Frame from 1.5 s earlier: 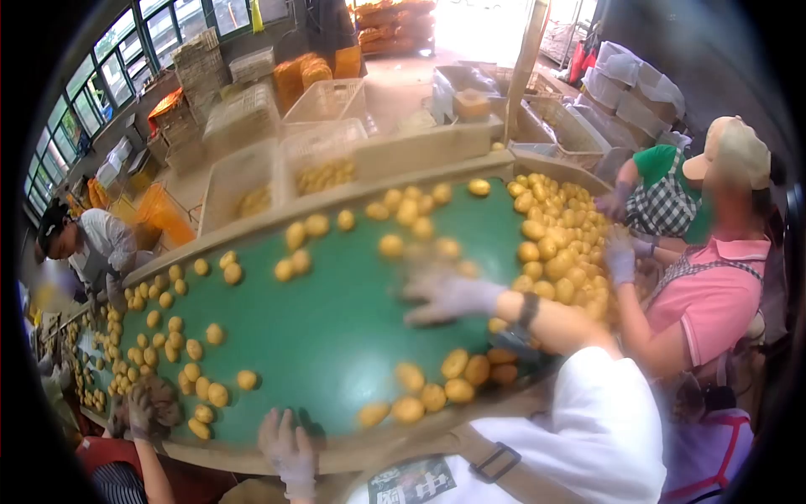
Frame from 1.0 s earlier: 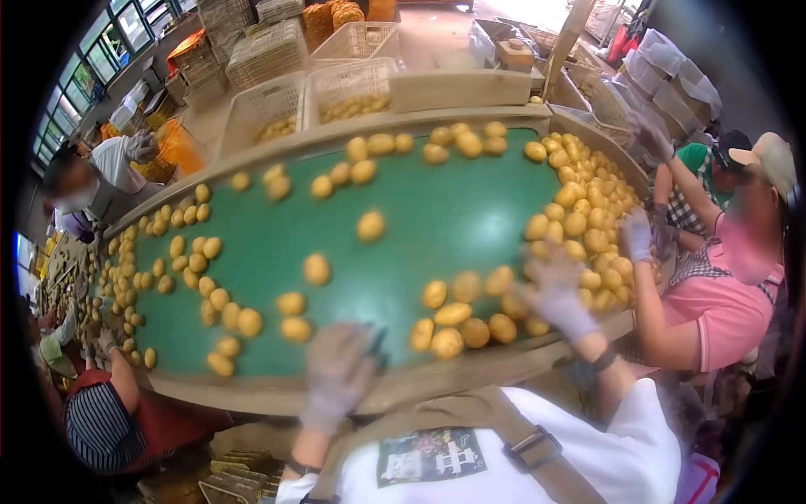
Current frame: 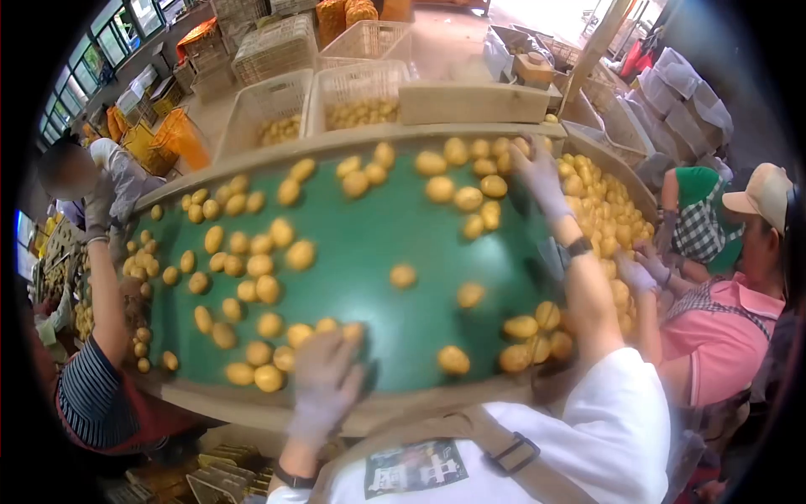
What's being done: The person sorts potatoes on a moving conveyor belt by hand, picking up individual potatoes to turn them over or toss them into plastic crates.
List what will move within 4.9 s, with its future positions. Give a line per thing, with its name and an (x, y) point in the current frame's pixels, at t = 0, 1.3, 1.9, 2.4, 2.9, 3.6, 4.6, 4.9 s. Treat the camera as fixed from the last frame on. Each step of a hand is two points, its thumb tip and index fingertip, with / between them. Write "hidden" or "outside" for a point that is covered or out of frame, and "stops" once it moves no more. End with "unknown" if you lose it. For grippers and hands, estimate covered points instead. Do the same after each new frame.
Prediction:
left hand: (356, 372)/(352, 342) (255, 385)/(238, 359) (251, 387)/(238, 363) (265, 390)/(251, 366) (289, 373)/(289, 363) (259, 387)/(247, 362) (295, 380)/(289, 346) (277, 377)/(269, 345)
right hand: (504, 167)/(508, 148) (491, 344)/(496, 300) (315, 223)/(300, 210) (381, 217)/(375, 188) (411, 285)/(414, 248) (562, 172)/(582, 148) (485, 300)/(473, 285) (586, 272)/(582, 262)

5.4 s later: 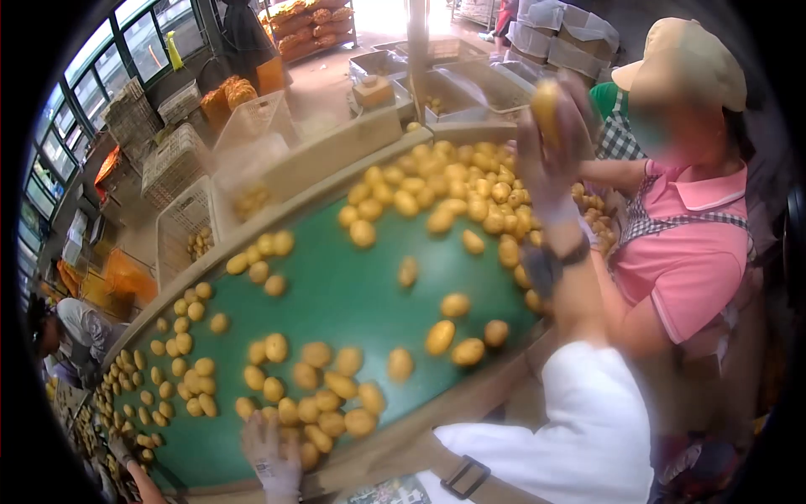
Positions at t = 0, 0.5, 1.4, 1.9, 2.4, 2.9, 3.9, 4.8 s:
brownish yellow potato: hidden hidden hidden hidden (238, 266) (302, 317) hidden hidden
left hand: (292, 442)/(274, 420) (313, 448)/(294, 421) (261, 477)/(243, 460) (250, 478)/(234, 462) (258, 476)/(243, 460) (267, 476)/(252, 461) (308, 459)/(302, 436) (286, 465)/(272, 437)
right hand: (500, 119)/(521, 83) (385, 283)/(382, 253) (338, 386)/(321, 346) (298, 262)/(299, 246) (243, 280)/(242, 262) (274, 311)/(253, 248) (371, 360)/(369, 326) (250, 259)/(205, 222)

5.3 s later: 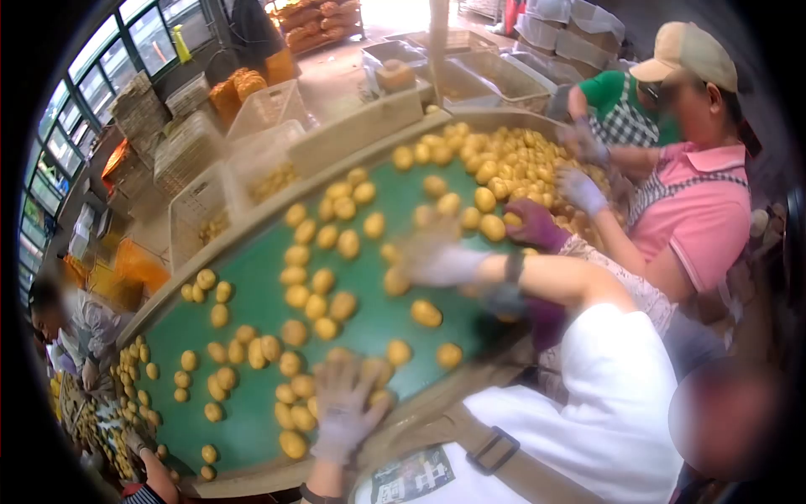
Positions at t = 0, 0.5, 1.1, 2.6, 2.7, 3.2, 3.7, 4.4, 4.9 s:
left hand: (379, 403)/(368, 370) (372, 408)/(362, 378) (331, 392)/(323, 368) (301, 415)/(302, 391) (292, 413)/(296, 388) outside outside (343, 416)/(332, 402) (219, 401)/(205, 386)
right hand: (409, 269)/(393, 245) (353, 328)/(342, 288) (356, 254)/(346, 233) (315, 311)/(296, 296) (312, 318)/(293, 300) outside (321, 438)/(283, 448) (319, 266)/(307, 246) (295, 304)/(289, 279)

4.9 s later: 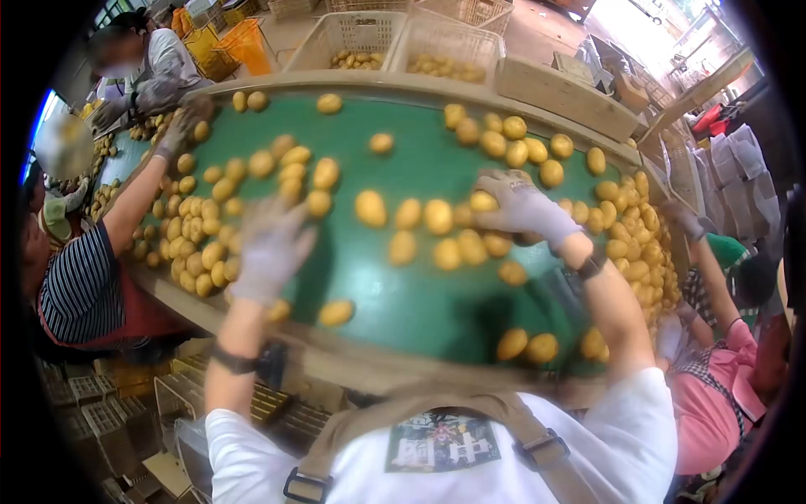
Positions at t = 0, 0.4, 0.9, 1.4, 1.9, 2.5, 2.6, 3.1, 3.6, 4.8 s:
handful of yellow potatoes: hidden hidden (364, 342) outside outside outside outside stops
left hand: (312, 238)/(307, 212) (479, 234)/(486, 207) (349, 332)/(384, 284) (299, 436)/(320, 414) outside outside outside (235, 442)/(218, 431) (492, 388)/(522, 369) (414, 203)/(424, 200)
right hand: (480, 217)/(484, 188) (523, 251)/(520, 225) (429, 332)/(406, 300) (405, 219)/(389, 186) (324, 251)/(303, 230) outside outside (614, 220)/(616, 190) (530, 276)/(548, 244) (440, 192)/(439, 163)

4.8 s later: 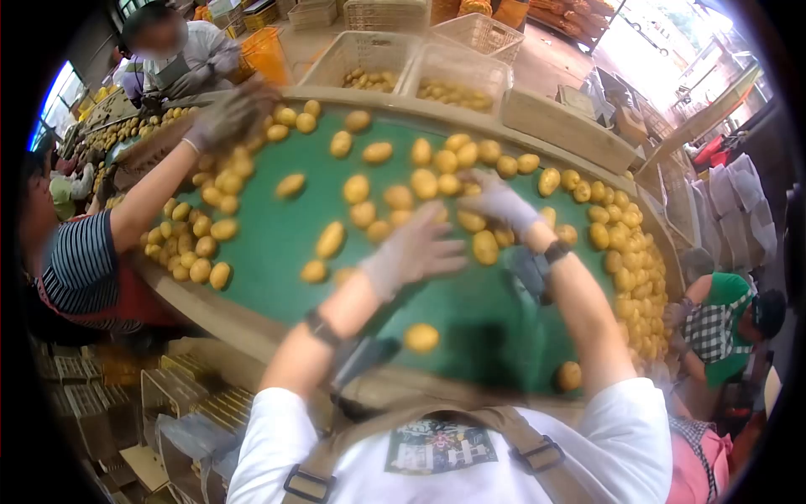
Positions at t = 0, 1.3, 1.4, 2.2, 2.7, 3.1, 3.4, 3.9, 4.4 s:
handful of yellow potatoes: hidden (449, 286) (460, 267) (455, 326) (373, 393) outside outside hidden hidden
left hand: (445, 211)/(447, 212) (468, 285)/(463, 262) (486, 279)/(475, 244) (480, 308)/(492, 313) (318, 394)/(350, 369) outside outside (262, 493)/(257, 482) (220, 375)/(209, 346)
right hand: (461, 206)/(461, 181) (503, 257)/(507, 236) (505, 251)/(506, 231) (465, 335)/(456, 297) (357, 395)/(325, 360) outside outside (271, 462)/(250, 423) (509, 348)/(552, 317)

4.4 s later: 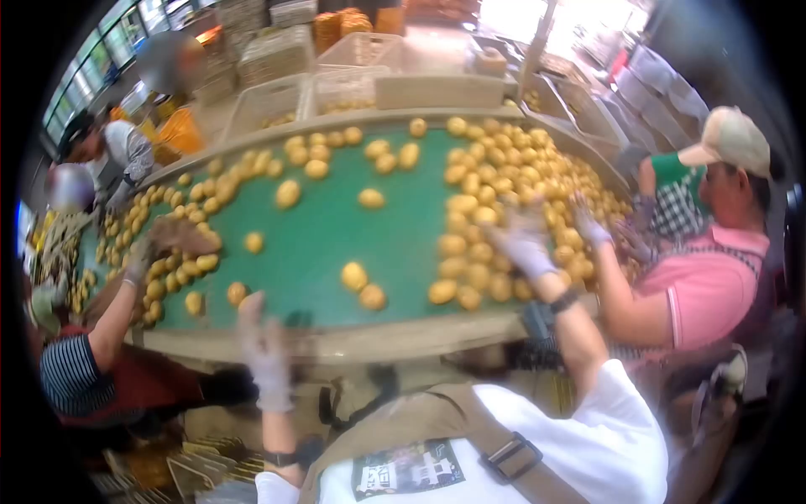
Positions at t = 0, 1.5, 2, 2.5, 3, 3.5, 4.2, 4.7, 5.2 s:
left hand: (273, 325)/(259, 302) (328, 271)/(331, 248) (268, 285)/(263, 270) (289, 295)/(283, 270) (257, 281)/(255, 261) (268, 285)/(265, 267) (273, 309)/(271, 301) (288, 293)/(289, 275) (244, 285)/(246, 263)
right hand: (485, 224)/(505, 198) (302, 176)/(303, 166) (343, 189)/(332, 164) (421, 147)/(435, 131) (379, 172)/(377, 152) (360, 206)/(351, 196) (334, 215)/(332, 204) (413, 200)/(416, 175) (404, 184)/(398, 178)

